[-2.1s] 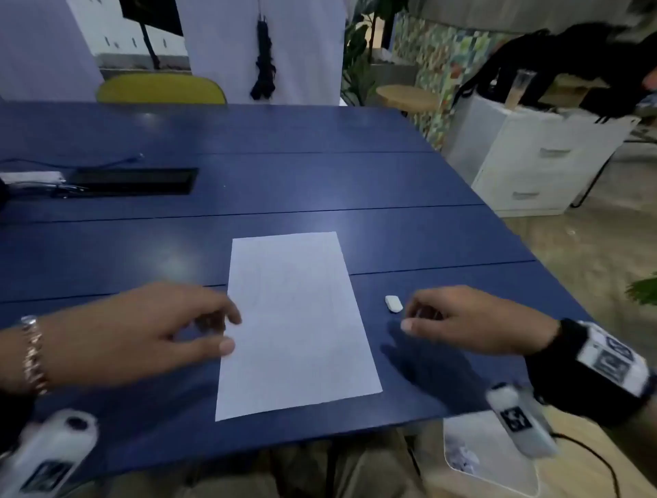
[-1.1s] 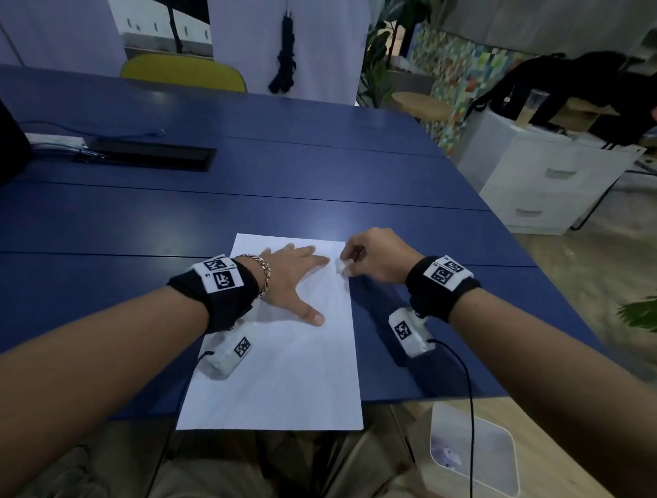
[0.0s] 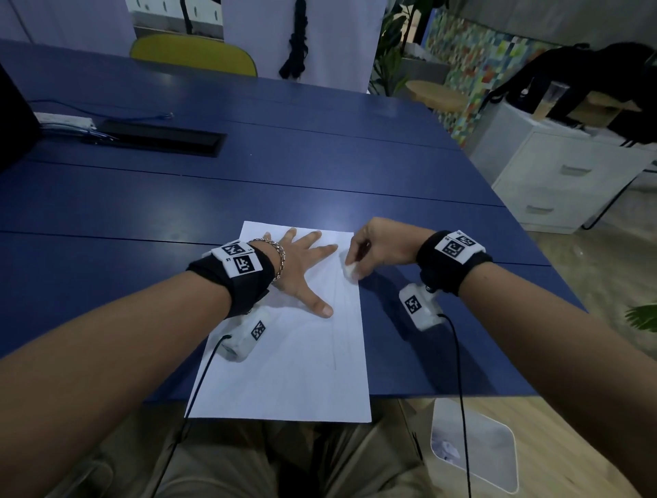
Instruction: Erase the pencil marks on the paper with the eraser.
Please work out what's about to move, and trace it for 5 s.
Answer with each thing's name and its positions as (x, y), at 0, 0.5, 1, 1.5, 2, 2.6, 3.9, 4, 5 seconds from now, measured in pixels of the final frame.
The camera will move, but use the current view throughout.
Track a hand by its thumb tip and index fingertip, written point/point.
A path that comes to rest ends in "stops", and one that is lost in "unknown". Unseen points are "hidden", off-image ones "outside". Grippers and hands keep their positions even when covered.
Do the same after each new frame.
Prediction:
white sheet of paper: (289, 312) (290, 313) (289, 307) (288, 306) (289, 307) (293, 300) (297, 289) stops
small white eraser: (351, 271) (350, 257) (353, 277) (345, 279) (346, 286) (353, 273) (359, 312) (359, 311) (350, 312)
left hand: (330, 316)/(333, 244) (331, 316)/(335, 245) (332, 315)/(336, 252) (330, 326)/(336, 251) (329, 325)/(335, 249) (326, 340)/(333, 259) (329, 342)/(340, 267) (324, 353)/(338, 270) (324, 353)/(337, 267)
right hand: (355, 278)/(352, 267) (352, 263)/(349, 253) (359, 282)/(357, 273) (348, 285)/(344, 275) (349, 293)/(345, 283) (355, 278)/(354, 269) (362, 319)/(358, 309) (361, 315)/(357, 305) (353, 319)/(346, 308)

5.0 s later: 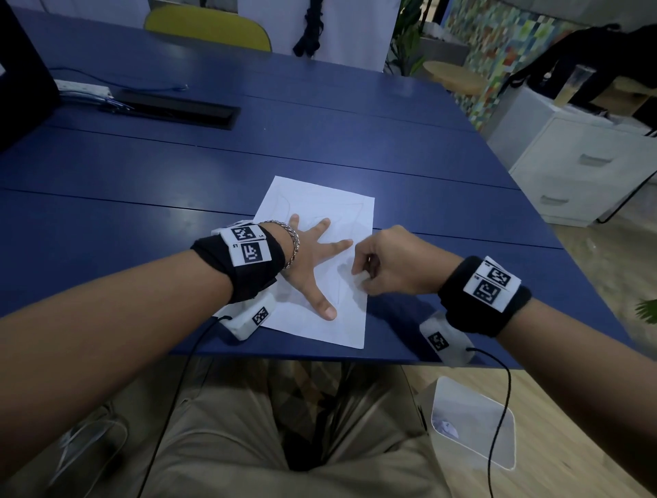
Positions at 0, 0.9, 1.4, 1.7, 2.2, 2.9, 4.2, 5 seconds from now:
white sheet of paper: (307, 257) (308, 255) (307, 255) (308, 255) (311, 268) (344, 307) (370, 304) (368, 302)
small white eraser: (361, 280) (357, 282) (378, 283) (339, 329) (373, 302) (358, 301) (293, 238) (280, 245)
left hand: (334, 318)/(349, 238) (336, 315)/(348, 237) (317, 238)/(314, 171) (244, 259)/(273, 223) (244, 226)/(257, 206) (243, 243)/(262, 222) (280, 294)/(288, 222) (280, 292)/(280, 227)
right hand: (364, 287)/(357, 277) (360, 286)/(357, 279) (377, 288)/(386, 284) (337, 330)/(333, 325) (372, 303)/(373, 303) (355, 307)/(353, 304) (294, 244)/(297, 234) (283, 247)/(281, 239)

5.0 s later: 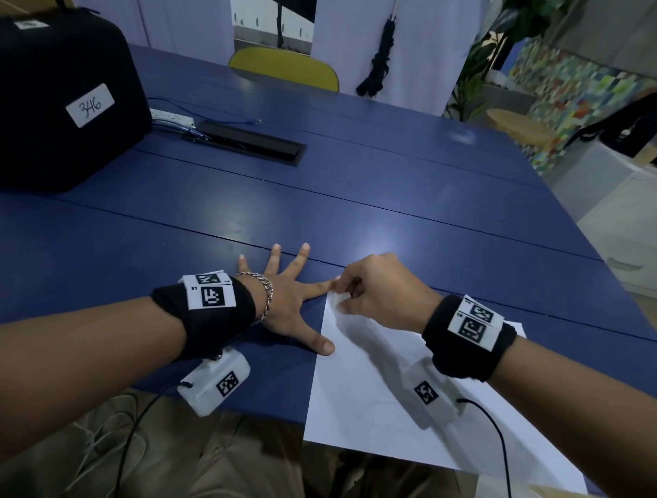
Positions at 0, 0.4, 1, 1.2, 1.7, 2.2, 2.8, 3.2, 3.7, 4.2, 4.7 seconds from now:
white sheet of paper: (431, 380) (434, 374) (445, 343) (443, 340) (442, 340) (440, 338) (438, 335) (354, 277) (347, 275) stops
small white eraser: (340, 299) (361, 298) (420, 326) (402, 340) (359, 350) (361, 350) (386, 356) (412, 336) (412, 325) (408, 326) (396, 342)
left hand: (337, 354)/(340, 277) (336, 354)/(337, 277) (348, 314)/(381, 294) (348, 337)/(386, 319) (353, 342)/(382, 329) unknown
right hand: (343, 301)/(341, 292) (360, 303)/(361, 295) (423, 334)/(412, 325) (403, 349)/(399, 335) (361, 347)/(367, 356) (359, 350)/(360, 355) (385, 358)/(384, 354) (413, 338)/(412, 332) (411, 330)/(409, 321) (408, 334)/(404, 325) (400, 347)/(396, 336)

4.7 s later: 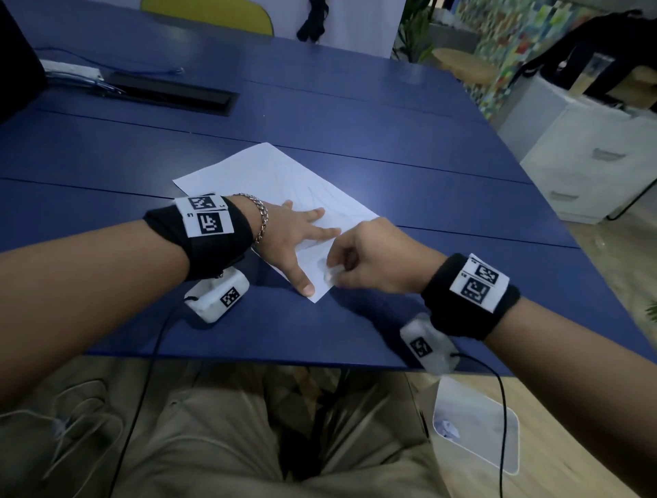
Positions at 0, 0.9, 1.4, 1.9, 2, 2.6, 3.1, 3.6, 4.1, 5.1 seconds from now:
white sheet of paper: (281, 214) (274, 209) (275, 207) (276, 208) (275, 209) (277, 209) (272, 211) (270, 211) (269, 209) (267, 214)
small white eraser: (334, 273) (350, 232) (344, 251) (351, 244) (352, 235) (376, 229) (362, 225) (356, 216) (360, 214) (371, 209)
left hand: (315, 297)/(339, 229) (315, 289)/(340, 217) (315, 292)/(341, 219) (315, 291)/(341, 218) (316, 290)/(341, 218) (319, 288)/(342, 219) (328, 275)/(340, 206) (328, 273)/(338, 204) (327, 274)/(338, 203) (322, 277)/(342, 205)
right hand: (337, 277)/(334, 268) (352, 239)/(352, 230) (344, 258)/(344, 249) (351, 249)/(350, 241) (353, 240)/(352, 233) (377, 232)/(382, 226) (367, 227)/(365, 220) (358, 220)/(356, 212) (366, 216)/(363, 211) (373, 211)/(371, 208)

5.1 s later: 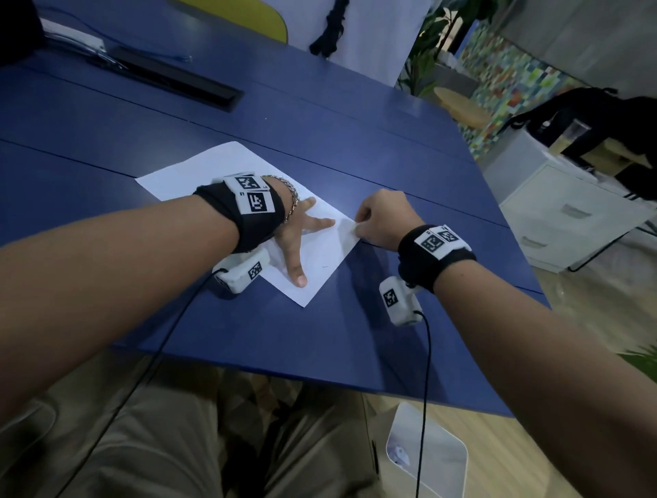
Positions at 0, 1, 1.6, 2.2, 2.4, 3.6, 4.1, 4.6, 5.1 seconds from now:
white sheet of paper: (255, 216) (241, 268) (241, 268) (238, 272) (235, 282) (351, 337) stops
small white eraser: (357, 227) (336, 220) (333, 228) (353, 228) (337, 275) (309, 228) (303, 236) (303, 235) (307, 247)
left hand: (300, 287)/(331, 218) (314, 276)/(315, 221) (318, 278)/(321, 218) (311, 278)/(302, 232) (312, 266)/(291, 234) (295, 285)/(300, 220) stops
right hand: (359, 229)/(358, 226) (337, 224)/(335, 217) (335, 230)/(331, 224) (355, 233)/(358, 227) (340, 276)/(334, 275) (308, 231)/(312, 225) (305, 239)/(305, 230) (304, 236)/(306, 230) (311, 251)/(307, 239)

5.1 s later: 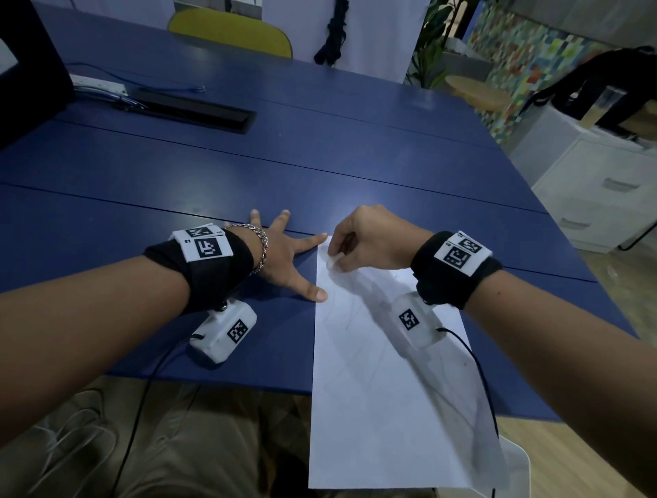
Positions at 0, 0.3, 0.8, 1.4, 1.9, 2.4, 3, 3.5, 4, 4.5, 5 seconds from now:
white sheet of paper: (392, 347) (392, 348) (384, 347) (381, 350) (380, 349) (380, 346) (367, 361) (396, 348) (386, 350) stops
small white eraser: (335, 260) (336, 254) (338, 251) (342, 247) (353, 250) (341, 244) (437, 295) (435, 334) (331, 294) (326, 306) (335, 304)
left hand: (331, 300)/(326, 232) (329, 302)/(326, 233) (329, 311)/(328, 235) (329, 312)/(328, 235) (327, 313)/(328, 235) (329, 315)/(329, 236) (318, 319)/(359, 263) (286, 309)/(327, 270) (288, 347)/(328, 271) (285, 347)/(326, 266) (286, 348)/(326, 265)
right hand: (339, 263)/(334, 252) (339, 260)/(335, 249) (339, 257)/(335, 247) (343, 253)/(340, 242) (354, 258)/(350, 249) (347, 253)/(343, 244) (441, 298)/(438, 292) (436, 340)/(428, 336) (337, 298)/(328, 290) (333, 313)/(322, 303) (345, 312)/(332, 302)

